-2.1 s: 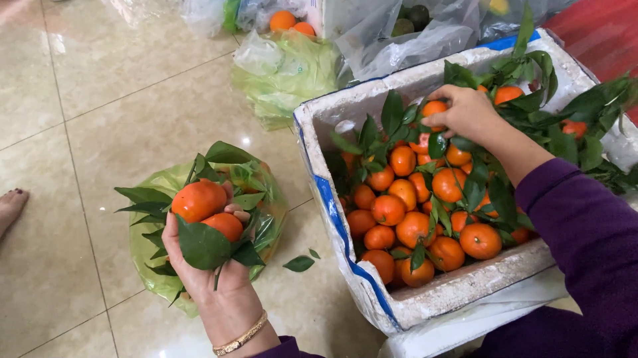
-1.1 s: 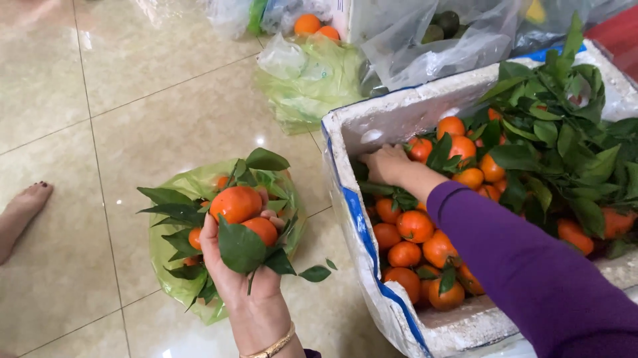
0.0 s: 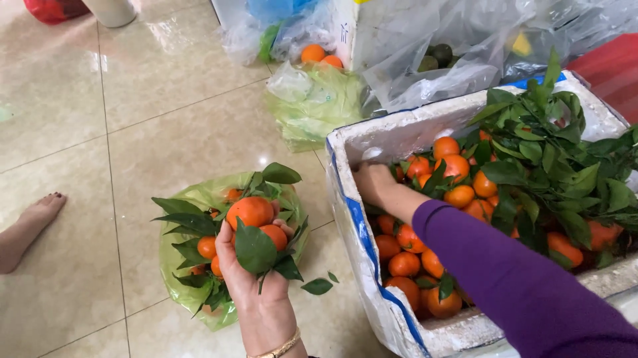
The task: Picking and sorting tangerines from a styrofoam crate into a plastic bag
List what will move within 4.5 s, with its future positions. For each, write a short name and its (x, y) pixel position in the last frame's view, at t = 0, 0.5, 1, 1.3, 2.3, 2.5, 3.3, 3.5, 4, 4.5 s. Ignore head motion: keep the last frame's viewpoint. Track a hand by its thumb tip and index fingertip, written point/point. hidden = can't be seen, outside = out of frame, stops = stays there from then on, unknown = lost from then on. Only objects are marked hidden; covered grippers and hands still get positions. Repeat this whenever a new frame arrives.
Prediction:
leafy bunch of red-orange tangerines: (256, 225) (281, 218) (323, 224) (265, 236) (245, 208) (246, 207) (242, 212) (241, 216) (248, 223) (245, 226)
tangerine cluster with one yellowish fruit: hidden (433, 155) (438, 153) (469, 195) (473, 227) (474, 232) stops
tangerine cluster with a long leaf: hidden hidden hidden hidden hidden hidden hidden (393, 189) (448, 182) (475, 170)
left hand: (218, 220)/(251, 210) (244, 210)/(271, 200) (290, 215)/(326, 197) (232, 231)/(271, 203) (219, 202)/(250, 176) (220, 201)/(250, 175) (217, 202)/(251, 179) (211, 206)/(250, 184) (217, 221)/(253, 196) (212, 225)/(248, 198)
right hand: (353, 184)/(357, 179) (428, 161)/(431, 117) (456, 144)/(466, 101) (470, 199)/(486, 170) (380, 216)/(367, 211) (397, 221)/(392, 204) (367, 214)/(370, 207) (389, 202)/(391, 197) (467, 152)/(453, 153) (458, 143)/(429, 146)

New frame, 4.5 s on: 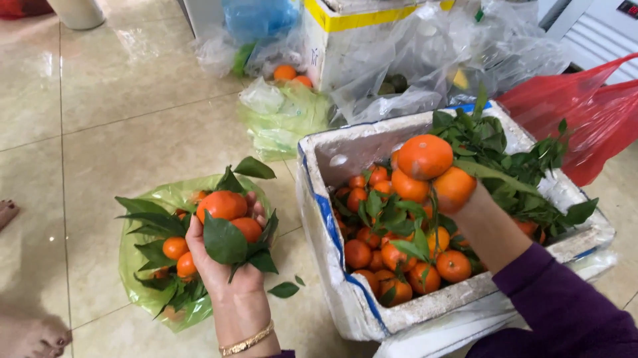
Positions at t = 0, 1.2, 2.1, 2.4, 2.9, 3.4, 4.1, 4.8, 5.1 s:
leafy bunch of red-orange tangerines: (227, 219) (237, 195) (239, 193) (239, 197) (235, 201) (235, 197) (246, 190) (242, 192) (241, 193)
red-orange tangerine with stem: hidden hidden hidden (367, 186) (376, 181) (355, 158) stops
tangerine with a small leaf: hidden (390, 238) (390, 238) (390, 238) (390, 238) (390, 238) (387, 234) (383, 198) (383, 198)
left hand: (195, 217)/(231, 193) (220, 185)/(244, 175) (224, 183)/(245, 174) (218, 186)/(242, 173) (211, 193)/(242, 180) (218, 187)/(242, 175) (235, 177)/(249, 169) (230, 179)/(247, 171) (228, 181)/(244, 173)
right hand: (417, 150)/(394, 153) (363, 227)/(358, 223) (356, 236)/(339, 226) (382, 182)/(354, 179) (385, 168)/(368, 167) (370, 176)/(367, 155) (401, 232)/(382, 226) (373, 277)/(383, 267) (390, 268)/(392, 266)

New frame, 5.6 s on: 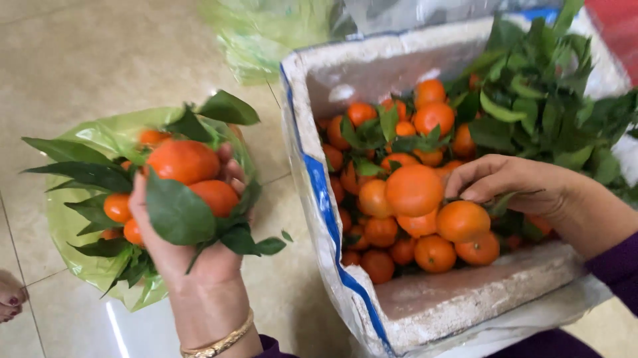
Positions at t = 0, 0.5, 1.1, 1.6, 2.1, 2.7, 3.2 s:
leafy bunch of red-orange tangerines: (189, 180) (178, 181) (200, 175) (191, 171) (172, 197) (127, 211) (28, 241)
cluster of orange tangerines: (421, 204) (407, 110) (420, 100) stops
round orange tangerine: hidden hidden hidden (389, 210) (425, 194) (425, 190) (147, 132)
left hand: (142, 173)/(195, 144) (132, 174)/(188, 146) (175, 166)/(204, 139) (153, 168)/(190, 129) (120, 194)/(181, 161) (47, 214)/(126, 181) outside/(13, 217)
right hand: (469, 200)/(455, 203) (451, 100)/(434, 106) (380, 236)/(374, 232) (401, 215)/(375, 192) (442, 165)/(398, 183) (472, 168)/(404, 148) (136, 97)/(125, 105)

